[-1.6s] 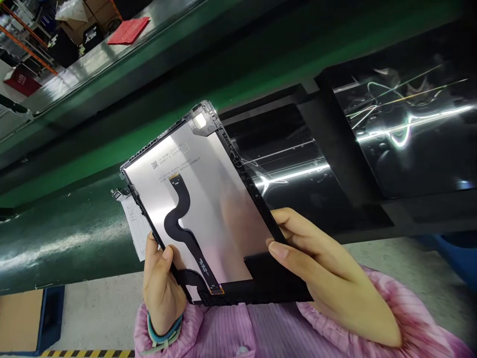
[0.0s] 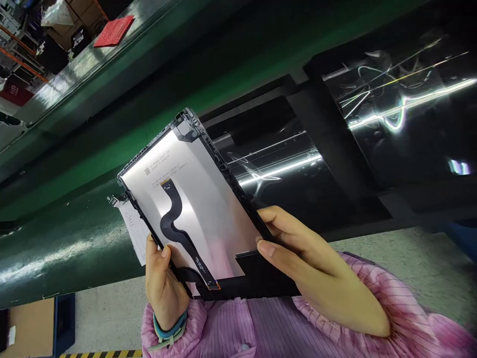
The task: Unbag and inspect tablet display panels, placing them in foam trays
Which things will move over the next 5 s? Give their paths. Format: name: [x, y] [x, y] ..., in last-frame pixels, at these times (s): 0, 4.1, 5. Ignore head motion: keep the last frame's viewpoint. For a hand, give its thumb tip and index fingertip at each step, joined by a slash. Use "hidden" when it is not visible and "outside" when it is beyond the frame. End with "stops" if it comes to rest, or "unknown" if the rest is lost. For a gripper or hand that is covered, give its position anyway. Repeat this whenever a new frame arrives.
tablet display panel: [197, 214] [158, 113] [158, 113]
black foam tray: [335, 144] [176, 89] [111, 145]
black foam tray: hidden [306, 167] [302, 177]
left hand: [168, 240]/[156, 221] [134, 120]/[130, 115] [128, 207]/[119, 197]
right hand: [254, 236]/[242, 234] [253, 77]/[261, 67] [260, 233]/[256, 222]

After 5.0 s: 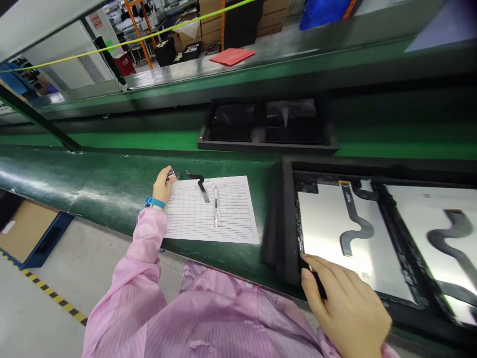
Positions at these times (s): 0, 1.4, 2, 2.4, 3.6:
black foam tray: [388, 244] [462, 246] stops
tablet display panel: [352, 239] [340, 215] [437, 188] [391, 208] [298, 186]
clear protective film: hidden hidden hidden [423, 207] [305, 183]
left hand: [174, 178]/[170, 166] [262, 242]/[282, 221] [279, 231]/[288, 224] [319, 181]/[324, 183] [262, 166]/[276, 171]
right hand: [306, 267]/[306, 256] [299, 223]/[313, 218] outside outside [372, 214]/[367, 185]

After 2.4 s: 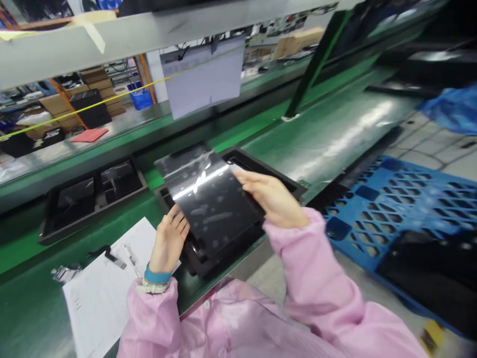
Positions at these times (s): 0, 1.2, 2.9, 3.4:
tablet display panel: [210, 202] [176, 216] [124, 236] [101, 241]
clear protective film: [209, 199] [171, 215] [111, 228] [100, 237]
left hand: [167, 214]/[178, 209] [145, 219]/[154, 217] [85, 256]/[96, 249] [72, 271]/[98, 250]
right hand: [241, 189]/[231, 176] [200, 213]/[195, 198] [158, 217]/[159, 200] [145, 246]/[154, 248]

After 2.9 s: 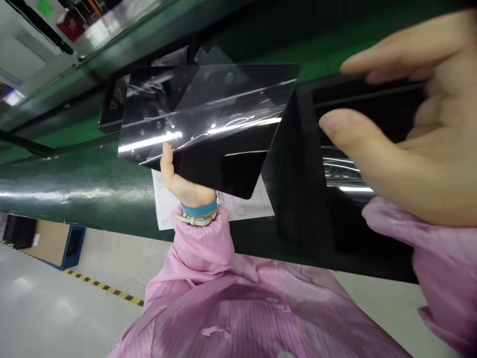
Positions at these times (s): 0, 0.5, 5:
tablet display panel: [212, 134] [187, 128] hidden
clear protective film: [201, 114] [187, 120] hidden
left hand: [163, 142]/[176, 139] [149, 155]/[181, 141] unknown
right hand: [321, 120]/[332, 74] [261, 168]/[265, 175] unknown

